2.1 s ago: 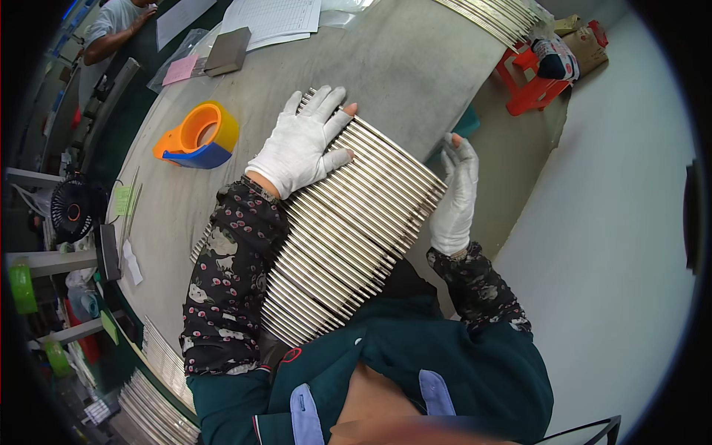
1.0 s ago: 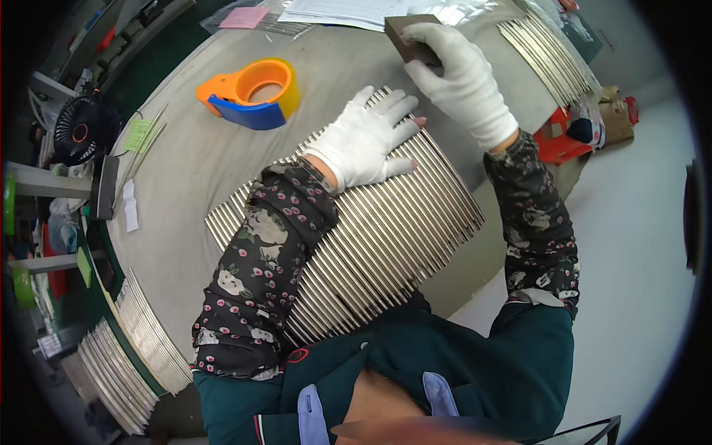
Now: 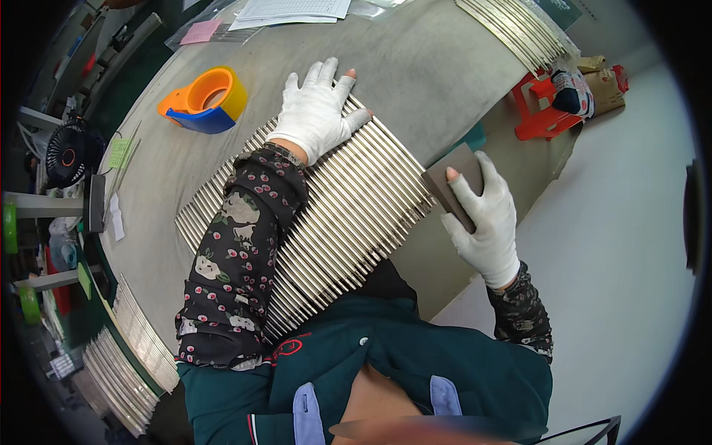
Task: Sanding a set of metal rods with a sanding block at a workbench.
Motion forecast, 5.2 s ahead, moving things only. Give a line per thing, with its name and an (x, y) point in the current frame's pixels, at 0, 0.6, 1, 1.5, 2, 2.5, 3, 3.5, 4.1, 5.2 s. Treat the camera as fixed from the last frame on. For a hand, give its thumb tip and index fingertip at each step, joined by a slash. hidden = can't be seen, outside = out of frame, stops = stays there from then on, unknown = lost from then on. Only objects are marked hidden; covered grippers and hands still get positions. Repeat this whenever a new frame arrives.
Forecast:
dark brown sanding block: (456, 184) (428, 162) (448, 187) (407, 156) (449, 197) (439, 170) (468, 176) (428, 144) (482, 198) (436, 157)
right hand: (450, 216)/(453, 170) (429, 195)/(419, 155) (446, 214)/(440, 175) (415, 195)/(402, 154) (456, 232)/(441, 191) (444, 199)/(435, 161) (464, 207)/(463, 165) (429, 174)/(420, 135) (479, 228)/(480, 188) (436, 189)/(432, 151)

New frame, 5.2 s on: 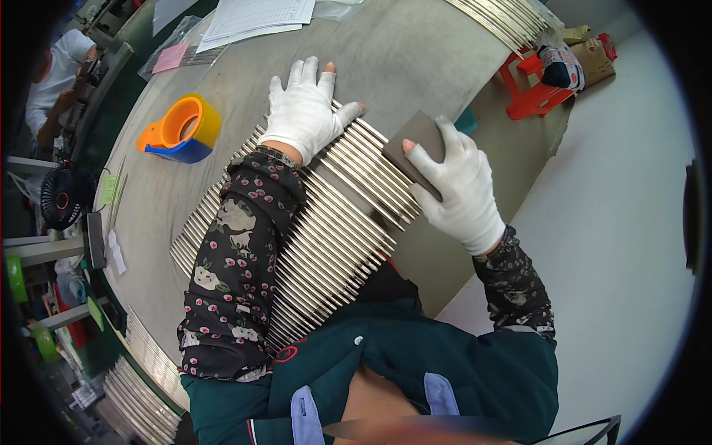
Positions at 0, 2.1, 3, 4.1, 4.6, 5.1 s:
dark brown sanding block: (416, 151) (439, 241) (441, 214) (446, 215) (400, 179) (453, 201)
left hand: (358, 106)/(326, 64) (351, 105)/(319, 64) (332, 137)/(303, 86) (341, 131)/(311, 80) (353, 120)/(323, 70) unknown
right hand: (422, 183)/(411, 145) (444, 269)/(439, 232) (436, 246)/(435, 206) (448, 248)/(442, 208) (407, 209)/(392, 171) (454, 234)/(447, 194)

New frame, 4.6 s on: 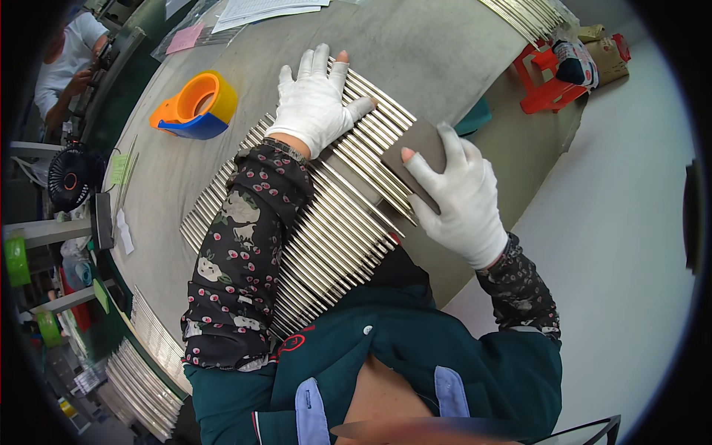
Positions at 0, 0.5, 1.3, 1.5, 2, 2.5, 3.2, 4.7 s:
dark brown sanding block: (416, 161) (469, 186) (441, 220) (457, 220) (519, 150) (458, 175) (504, 153) (428, 243)
right hand: (422, 192)/(409, 153) (468, 220)/(463, 178) (442, 252)/(435, 214) (456, 247)/(454, 210) (509, 170)/(520, 139) (471, 186)/(474, 152) (494, 175)/(504, 140) (430, 273)/(420, 240)

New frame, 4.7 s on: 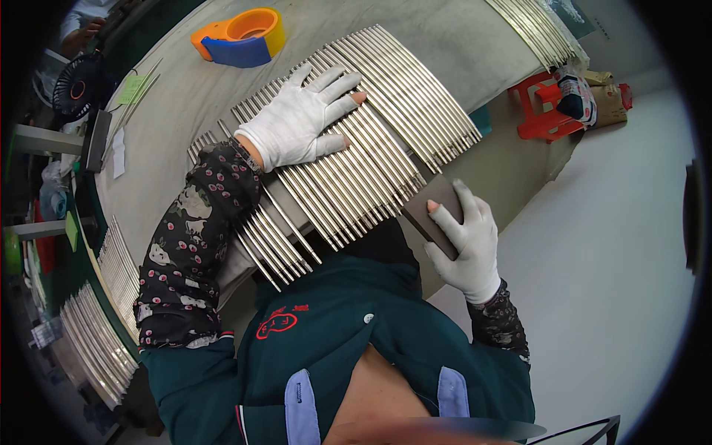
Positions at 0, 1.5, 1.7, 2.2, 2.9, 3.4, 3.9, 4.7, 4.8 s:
dark brown sanding block: (435, 214) (427, 229) (425, 225) (386, 226) (461, 190) (457, 196) (448, 204) (468, 210) (469, 207)
left hand: (344, 140)/(363, 92) (358, 127)/(375, 84) (356, 128)/(371, 84) (390, 146)/(397, 100) (389, 143)/(394, 91) (273, 228)/(284, 158) unknown
right hand: (431, 246)/(431, 206) (416, 257)/(422, 218) (418, 251)/(422, 214) (410, 234)/(414, 195) (449, 211)/(461, 176) (448, 215)/(458, 179) (432, 224)/(450, 190) (455, 228)/(471, 193) (457, 227)/(473, 193)

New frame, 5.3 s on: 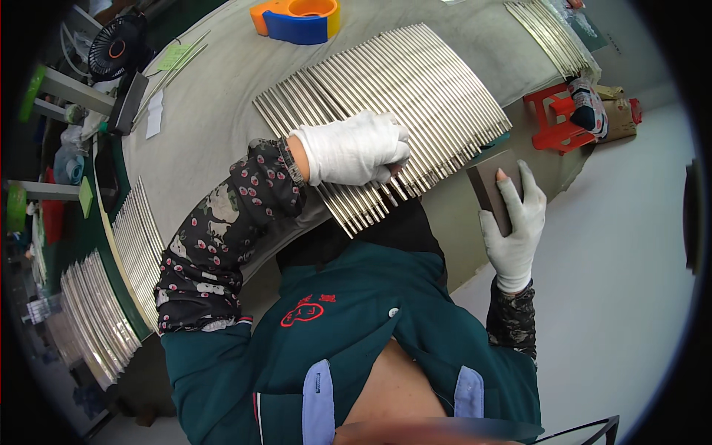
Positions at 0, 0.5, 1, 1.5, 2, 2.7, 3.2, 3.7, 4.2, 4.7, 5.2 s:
dark brown sanding block: (497, 187) (486, 176) (485, 173) (486, 180) (406, 218) (465, 170) (424, 187) (449, 187) (408, 196) (479, 182) (512, 152)
left hand: (388, 177)/(394, 169) (396, 176)/(400, 165) (395, 174)/(399, 162) (392, 180)/(400, 167) (384, 154)/(398, 116) (390, 153)/(405, 113) (386, 156)/(399, 115) (382, 143)/(393, 90) (348, 135)/(360, 90) (349, 140)/(356, 91) (449, 106)/(459, 73)
right hand: (488, 213)/(502, 172) (474, 201)/(486, 163) (474, 196)/(485, 160) (477, 204)/(488, 165) (464, 198)/(477, 166) (428, 204)/(435, 165) (418, 211)/(421, 176) (441, 214)/(452, 173) (405, 226)/(402, 185) (465, 207)/(473, 171) (496, 166)/(513, 137)

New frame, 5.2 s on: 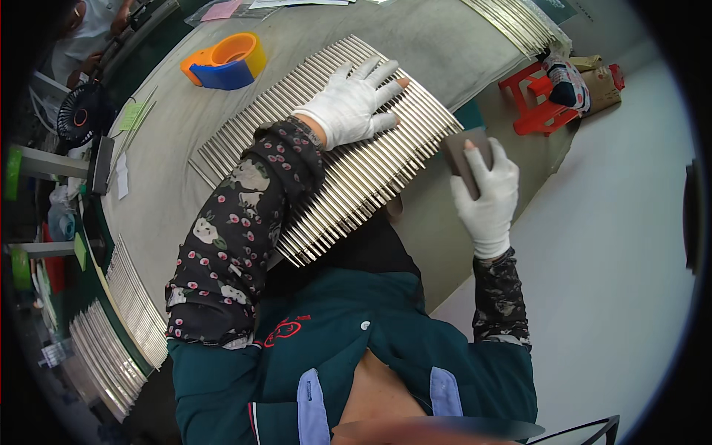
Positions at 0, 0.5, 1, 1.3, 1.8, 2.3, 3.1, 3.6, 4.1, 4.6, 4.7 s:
dark brown sanding block: (468, 158) (452, 165) (445, 179) (437, 181) (447, 177) (389, 178) (416, 151) (440, 149) (415, 159) (416, 172) (480, 143)
left hand: (395, 119)/(403, 80) (406, 120)/(409, 82) (334, 170)/(346, 121) (351, 159)/(361, 138) (355, 153)/(360, 140) (372, 155)/(374, 140) (382, 152)/(381, 140) (382, 153)/(381, 142) stops
right hand: (453, 176)/(465, 141) (446, 192)/(452, 149) (445, 207)/(448, 164) (432, 209)/(433, 168) (443, 205)/(446, 163) (398, 204)/(392, 164) (434, 170)/(430, 131) (437, 178)/(438, 135) (416, 195)/(409, 150) (438, 186)/(433, 146) (470, 165)/(476, 131)

